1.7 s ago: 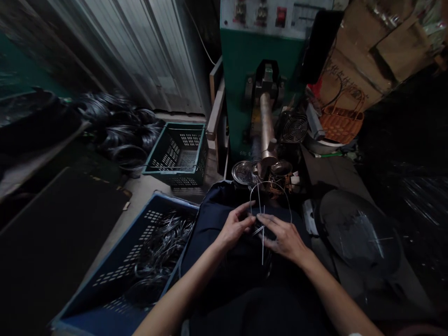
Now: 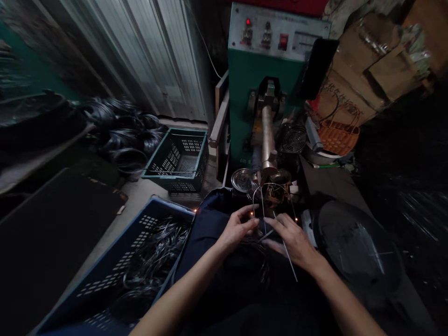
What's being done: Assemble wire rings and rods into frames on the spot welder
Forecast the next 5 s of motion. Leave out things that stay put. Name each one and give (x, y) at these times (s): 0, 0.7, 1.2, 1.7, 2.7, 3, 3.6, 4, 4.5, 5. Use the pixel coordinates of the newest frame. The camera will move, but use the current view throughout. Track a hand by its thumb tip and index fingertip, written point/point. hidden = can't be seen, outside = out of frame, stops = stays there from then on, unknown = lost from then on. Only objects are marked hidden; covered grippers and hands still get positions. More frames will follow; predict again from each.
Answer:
thin wire ring: (273, 209) (273, 211) (273, 211) (273, 211) (267, 174) (265, 173) (256, 199) (252, 215) (249, 225) (250, 223)
few straight metal rods: (286, 249) hidden hidden (310, 231) (298, 166) (297, 164) (302, 202) (299, 218) (293, 283) (291, 281)
single straight metal rod: (263, 207) (263, 211) (263, 211) (263, 211) hidden hidden (246, 198) (242, 214) (238, 223) (239, 221)
left hand: (260, 220)/(259, 206) (281, 296)/(282, 281) (274, 275)/(267, 283) (257, 215)/(253, 215) (261, 172)/(255, 174) (261, 169)/(256, 173) (249, 197)/(247, 197) (246, 214)/(242, 213) (242, 224)/(237, 224) (243, 222)/(238, 223)
right hand: (267, 238)/(262, 222) (270, 295)/(266, 296) (270, 299)/(259, 292) (297, 235)/(293, 236) (282, 176)/(282, 181) (280, 174)/(281, 179) (288, 217)/(286, 214) (293, 237)/(295, 235) (269, 252)/(260, 240) (266, 250)/(260, 238)

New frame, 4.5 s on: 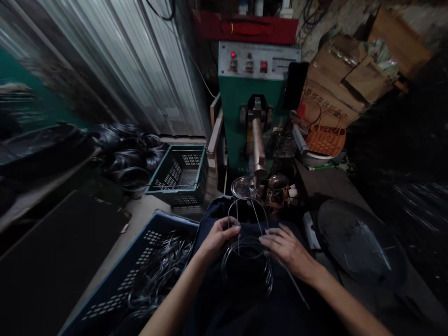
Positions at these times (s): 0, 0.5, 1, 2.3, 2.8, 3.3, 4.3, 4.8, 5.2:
thin wire ring: (248, 227) (249, 225) (250, 221) (250, 217) (249, 212) (245, 180) (241, 185) (241, 202) (228, 197)
few straight metal rods: (293, 279) (291, 277) (292, 272) (292, 263) (287, 257) (278, 165) (305, 198) (312, 215) hidden
single straight metal rod: (238, 227) (239, 225) (241, 221) (242, 217) (242, 213) (236, 179) (233, 187) (231, 206) hidden
left hand: (242, 226)/(238, 227) (242, 224)/(237, 226) (243, 221)/(240, 223) (244, 216)/(240, 219) (245, 213)/(241, 215) (240, 180)/(236, 182) (236, 187)/(232, 189) (233, 207)/(230, 207) (225, 199)/(221, 201)
right hand: (269, 252)/(259, 241) (266, 250)/(259, 239) (267, 246)/(260, 236) (267, 241)/(262, 231) (268, 236)/(261, 227) (259, 174)/(263, 180) (285, 208)/(289, 214) (301, 230)/(299, 237) (297, 234)/(297, 236)

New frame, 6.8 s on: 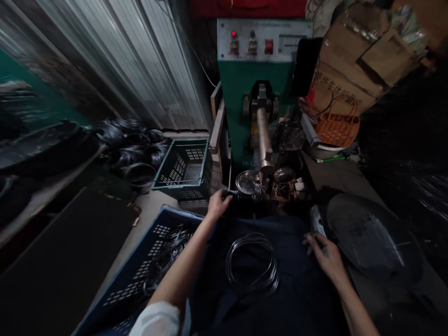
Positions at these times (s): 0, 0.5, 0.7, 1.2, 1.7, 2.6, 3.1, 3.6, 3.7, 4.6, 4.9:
thin wire ring: hidden hidden hidden hidden (265, 248) (277, 239) (279, 225) (279, 224) (279, 223) (277, 210) (277, 208)
few straight metal rods: (310, 240) (302, 223) (299, 225) (300, 235) (294, 253) (295, 301) (291, 288) (291, 283) (291, 283) (293, 266) (293, 263)
single straight metal rod: hidden hidden hidden hidden (268, 229) (267, 233) (266, 219) (266, 218) (266, 217) (265, 206) (265, 204)
left hand: (235, 203)/(232, 201) (232, 251)/(233, 255) (233, 250)/(237, 251) (237, 258)/(247, 241) (261, 255)/(264, 255) (263, 246)/(260, 232) (264, 233)/(259, 217) (264, 230)/(260, 214) (265, 229)/(260, 213) (264, 219)/(260, 205) (264, 219)/(260, 205)
right hand: (307, 238)/(305, 243) (299, 236)/(304, 240) (300, 235)/(304, 238) (303, 239)/(303, 240) (278, 248)/(274, 247) (270, 272)/(261, 248) (273, 258)/(261, 236) (273, 253)/(261, 233) (274, 252)/(261, 232) (274, 241)/(261, 223) (272, 238)/(260, 220)

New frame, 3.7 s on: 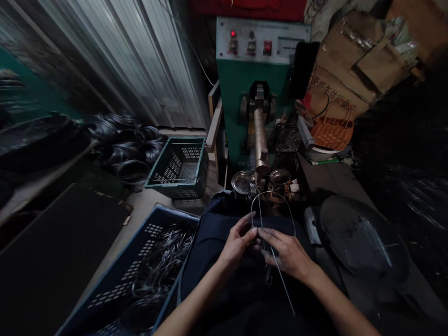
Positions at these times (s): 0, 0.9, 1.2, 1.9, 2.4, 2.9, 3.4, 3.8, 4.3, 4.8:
thin wire ring: (273, 222) (272, 209) (272, 207) (261, 173) (261, 169) (251, 197) (248, 219) (248, 224) (249, 220) (249, 217)
few straight metal rods: (283, 281) (285, 265) (285, 261) (280, 217) (279, 214) (285, 230) (277, 217) (262, 217) (259, 212) (260, 210)
single straight metal rod: (260, 217) (260, 205) (260, 203) (251, 170) (252, 168) (243, 198) (237, 219) (237, 224) (239, 220) (239, 217)
left hand: (258, 228)/(254, 212) (258, 218)/(254, 204) (258, 218)/(255, 204) (252, 175)/(248, 171) (252, 172)/(249, 169) (247, 187)/(242, 189) (241, 206)/(237, 212) (242, 211)/(235, 219) (243, 206)/(236, 214) (243, 204)/(238, 212)
right hand: (266, 251)/(255, 231) (267, 240)/(254, 222) (266, 237)/(253, 219) (264, 191)/(263, 191) (264, 188)/(263, 188) (263, 217)/(257, 212) (276, 245)/(275, 235) (263, 252)/(254, 240) (264, 248)/(255, 237) (265, 244)/(256, 233)

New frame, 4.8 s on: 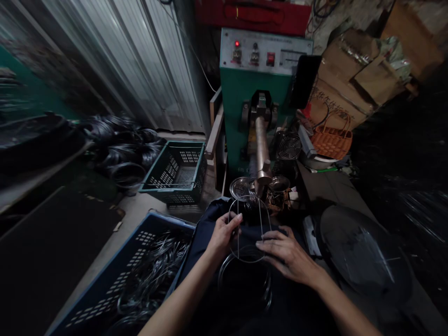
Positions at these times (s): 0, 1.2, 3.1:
thin wire ring: (249, 229) (247, 185) hidden
few straight metal rods: (261, 221) (256, 179) hidden
single straight metal rod: (238, 229) (237, 182) hidden
left hand: (243, 215)/(237, 223) (243, 176)/(236, 181) (234, 234)/(230, 231)
right hand: (265, 259)/(256, 247) (256, 183)/(259, 185) (337, 251)/(340, 250)

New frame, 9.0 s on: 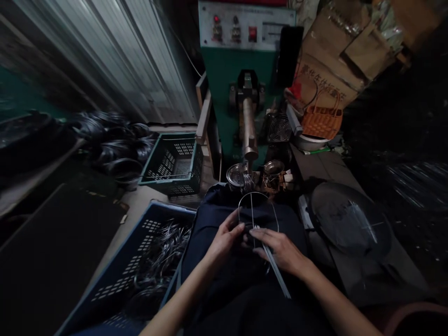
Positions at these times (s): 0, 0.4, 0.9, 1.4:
thin wire ring: (258, 219) (258, 210) (261, 204) (263, 199)
bundle of straight metal rods: (274, 265) (268, 258) (266, 248) (269, 244)
single straight metal rod: (252, 213) (246, 205) (248, 198) (251, 194)
left hand: (246, 224)/(241, 208) (244, 217)/(241, 202) (247, 211)/(244, 196) (251, 206)/(247, 192)
right hand: (258, 250)/(249, 232) (255, 242)/(243, 227) (257, 232)/(246, 218) (261, 226)/(249, 215)

